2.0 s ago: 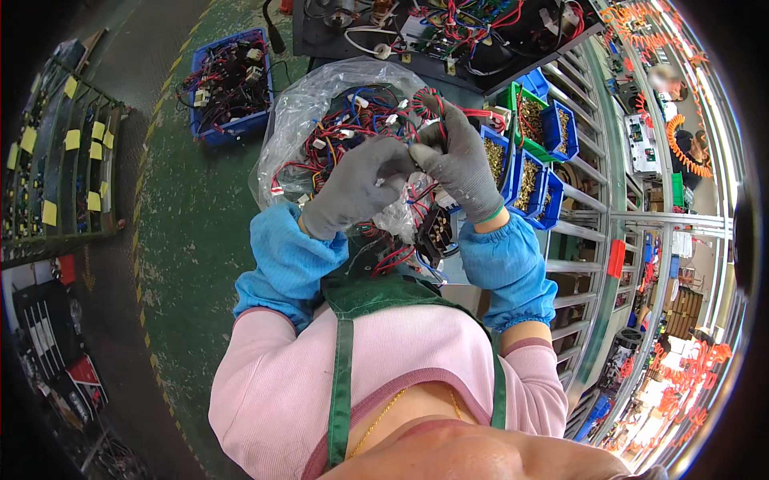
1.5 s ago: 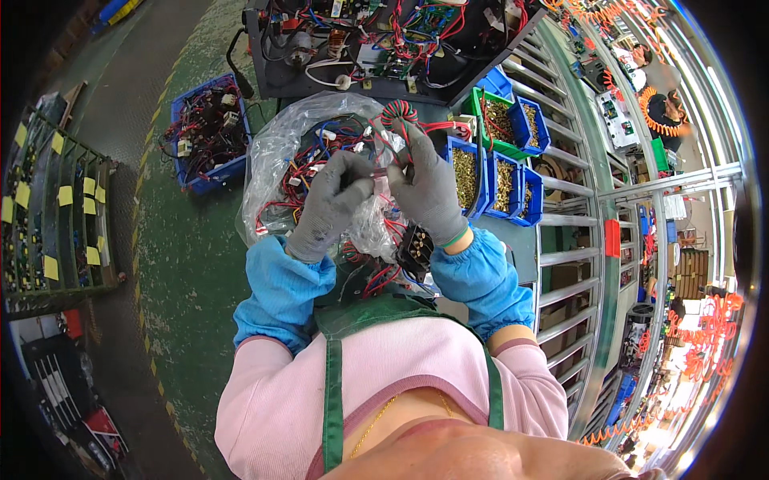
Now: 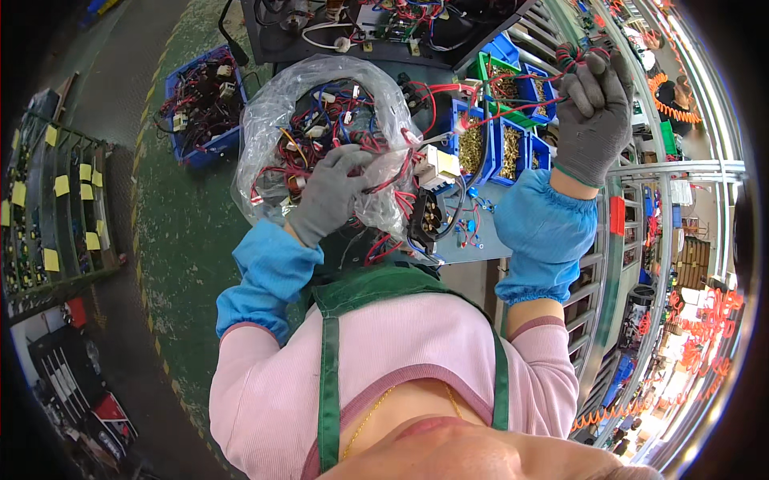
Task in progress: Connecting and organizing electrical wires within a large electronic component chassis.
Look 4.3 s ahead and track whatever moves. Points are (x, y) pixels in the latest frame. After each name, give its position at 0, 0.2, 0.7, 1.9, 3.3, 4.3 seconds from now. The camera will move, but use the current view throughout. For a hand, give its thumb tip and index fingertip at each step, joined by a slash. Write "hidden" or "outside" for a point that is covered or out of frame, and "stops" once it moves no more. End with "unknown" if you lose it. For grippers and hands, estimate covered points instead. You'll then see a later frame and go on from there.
clear plastic bag of wire harnesses: (327, 142) (325, 143) (326, 142) (324, 146) (340, 156) (333, 170)
red-green toroid coil harness: (574, 56) (554, 76) (493, 120) (371, 142) (433, 116) (396, 132)
red-green toroid coil harness: hidden hidden hidden hidden (452, 82) (446, 134)
left hand: (360, 193)/(368, 180) (352, 204)/(356, 195) (331, 139)/(326, 125) (402, 225)/(407, 207) (398, 240)/(401, 208) (353, 236)/(362, 224)
right hand: (616, 75)/(616, 55) (592, 88)/(587, 67) (518, 136)/(504, 118) (373, 166)/(368, 149) (489, 125)/(479, 119) (435, 143)/(431, 140)

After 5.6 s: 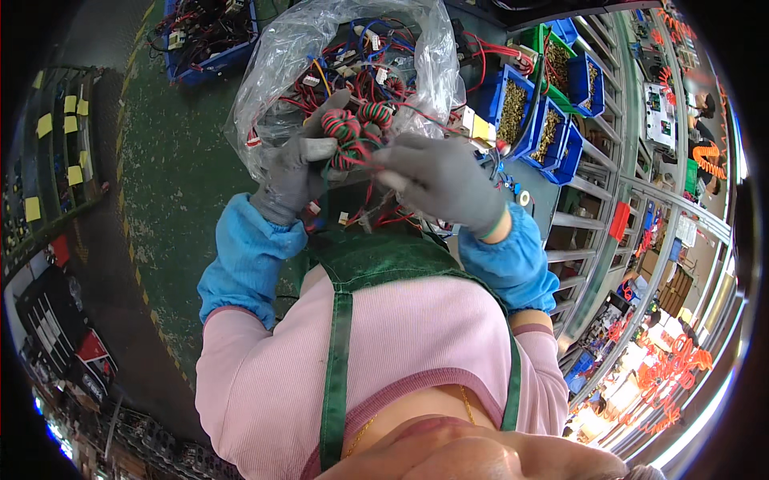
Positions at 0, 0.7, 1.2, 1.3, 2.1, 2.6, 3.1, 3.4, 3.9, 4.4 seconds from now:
clear plastic bag of wire harnesses: (348, 90) (348, 90) (348, 90) (348, 90) (348, 90) (359, 84) (350, 85) (351, 84) (375, 88) (389, 86)
red-green toroid coil harness: (375, 116) (440, 127) (445, 123) (451, 120) (517, 170) (534, 218) (544, 260) (577, 177) (541, 207) (576, 130)
red-green toroid coil harness: (341, 127) (286, 118) (317, 122) (315, 120) (384, 131) hidden hidden hidden hidden hidden
black terminal block wired to white circuit breaker: (475, 134) (475, 134) (475, 134) (475, 134) (475, 134) (524, 181) (567, 177) (599, 191) (551, 132) hidden
left hand: (329, 146)/(351, 102) (277, 145)/(296, 97) (307, 147)/(326, 102) (306, 145)/(324, 103) (403, 142)/(413, 108) (364, 99)/(374, 55) (329, 106)/(334, 72) (323, 104)/(329, 71) (415, 43)/(415, 36) (474, 134)/(482, 75)
right hand: (390, 177)/(385, 150) (481, 158)/(484, 156) (485, 152)/(479, 139) (492, 153)/(485, 137) (507, 218)/(519, 184) (478, 205)/(488, 172) (589, 208)/(581, 189) (622, 229)/(608, 231) (579, 140)/(568, 139) (608, 169)/(602, 141)

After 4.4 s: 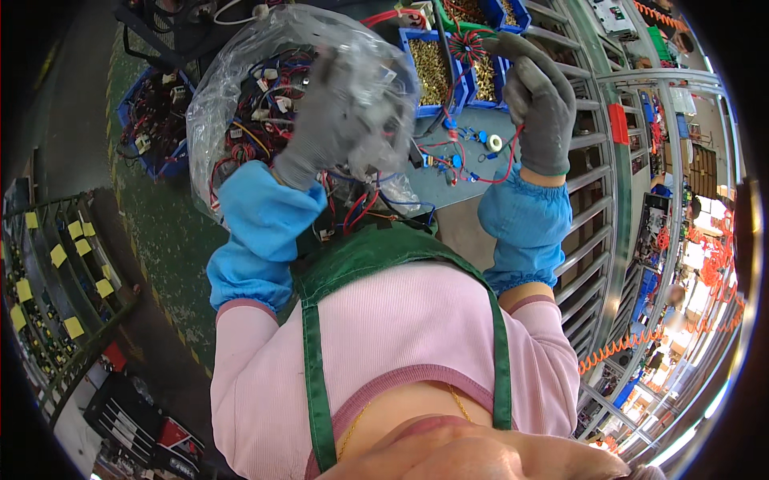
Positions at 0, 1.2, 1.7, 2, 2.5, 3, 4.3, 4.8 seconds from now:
red-green toroid coil harness: (467, 47) (359, 71) (338, 65) (342, 74) (316, 83) (389, 144) (383, 166) (358, 131)
left hand: (382, 109)/(361, 54) (362, 62)/(369, 50) (334, 64)/(330, 46) (334, 63)/(330, 48) (267, 57)/(291, 51) (254, 50)/(276, 39) (378, 95)/(384, 91) (269, 76)/(285, 56)
right hand: (525, 64)/(503, 40) (539, 76)/(506, 47) (431, 191)/(404, 148) (443, 165)/(420, 144) (512, 142)/(466, 142) (522, 126)/(491, 132) (458, 80)/(431, 67) (494, 100)/(469, 90)

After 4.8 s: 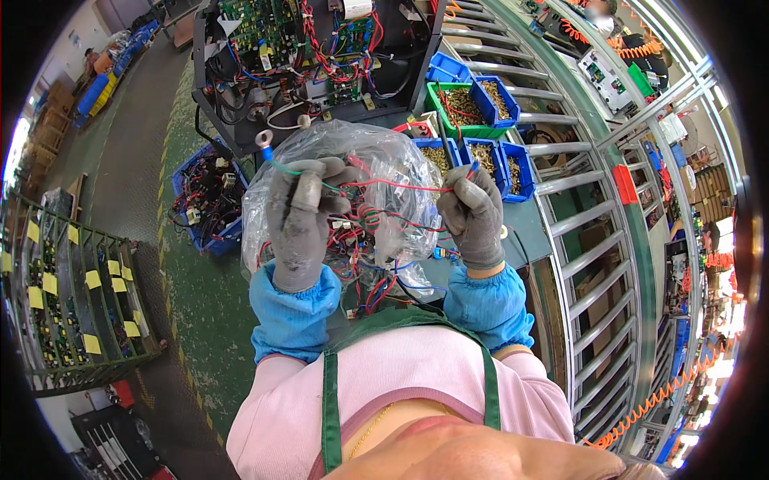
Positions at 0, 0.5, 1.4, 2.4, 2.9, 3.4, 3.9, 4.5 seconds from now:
clear plastic bag of wire harnesses: (339, 202) (339, 202) (321, 206) (302, 207) stops
red-green toroid coil harness: (367, 217) (360, 254) (366, 215) (353, 219) (354, 218) (352, 218) (343, 214) (367, 249)
left hand: (309, 177)/(320, 164) (368, 242)/(377, 232) (368, 190)/(373, 196) (354, 196)/(358, 206) (356, 197)/(360, 205) (351, 196)/(356, 203) (340, 194)/(346, 199) (370, 233)/(371, 224)
right hand: (464, 186)/(447, 182) (379, 251)/(379, 253) (339, 291)/(327, 261) (378, 160)/(388, 155) (402, 156)/(406, 155) (462, 158)/(453, 158) (440, 207)/(443, 194) (372, 274)/(369, 257)

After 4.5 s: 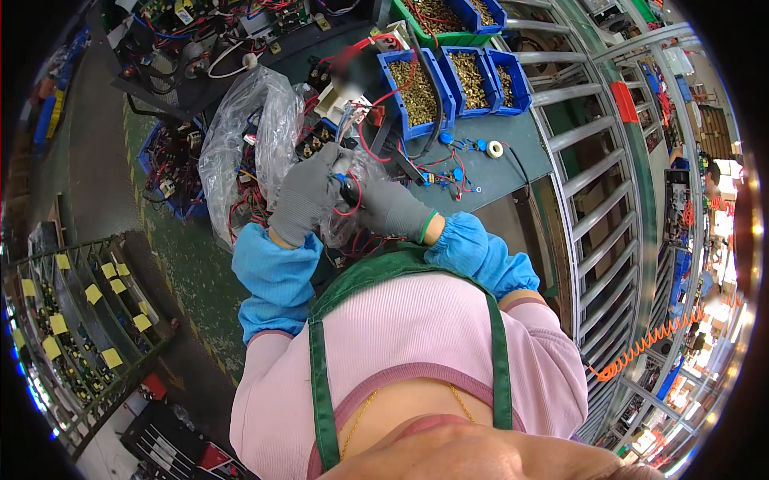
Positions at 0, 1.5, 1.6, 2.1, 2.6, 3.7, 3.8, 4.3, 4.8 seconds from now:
red-green toroid coil harness: (344, 192) (349, 186) (349, 185) (370, 183) (332, 170) (353, 205) (341, 210) (327, 215) (311, 223)
silver metal filter with red and blue wires: (408, 168) (421, 192) (415, 189) (402, 189) (400, 185) (398, 43) (422, 18) outside outside
left hand: (343, 173)/(344, 163) (347, 174)/(342, 161) (348, 171)/(342, 160) (379, 152)/(390, 156) (336, 134)/(351, 141) (357, 191)/(355, 178) (349, 191)/(347, 179) (332, 197)/(329, 186) (314, 205)/(311, 196)
right hand: (356, 216)/(350, 196) (462, 84)/(459, 75) (466, 73)/(461, 63) (452, 55)/(448, 43) (439, 93)/(431, 68) (398, 48)/(402, 41) (415, 21)/(419, 14) outside outside

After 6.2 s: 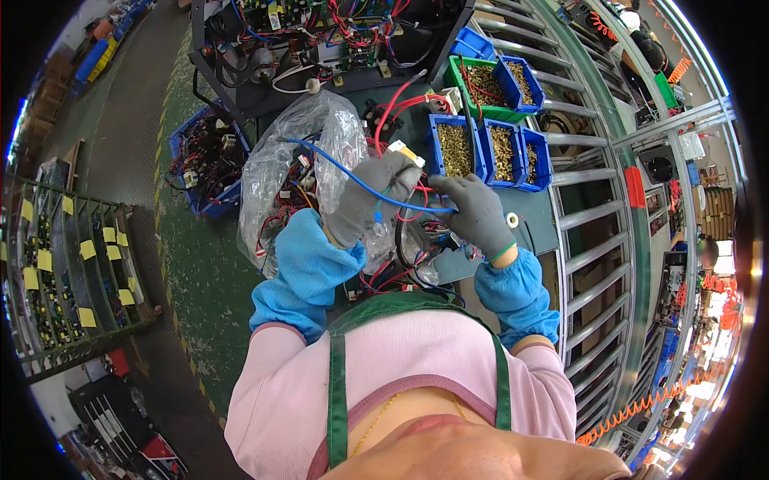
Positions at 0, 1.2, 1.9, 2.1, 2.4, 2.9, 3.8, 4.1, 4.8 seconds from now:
red-green toroid coil harness: (390, 204) (375, 155) (374, 154) (379, 153) (381, 150) (386, 150) stops
silver metal filter with red and blue wires: (442, 206) (456, 237) (456, 237) (456, 237) hidden hidden hidden hidden hidden
left hand: (414, 170)/(411, 169) (380, 138)/(384, 148) (377, 136)/(384, 141) (381, 134)/(389, 140) (385, 129)/(393, 142) (389, 129)/(396, 142) (391, 135)/(398, 145) stops
right hand: (437, 211)/(433, 188) (390, 70)/(392, 59) (354, 55)/(359, 44) (358, 50)/(366, 29) (376, 8)/(372, 3) (369, 9)/(375, 7) (372, 10)/outside (372, 9)/outside (379, 10)/outside

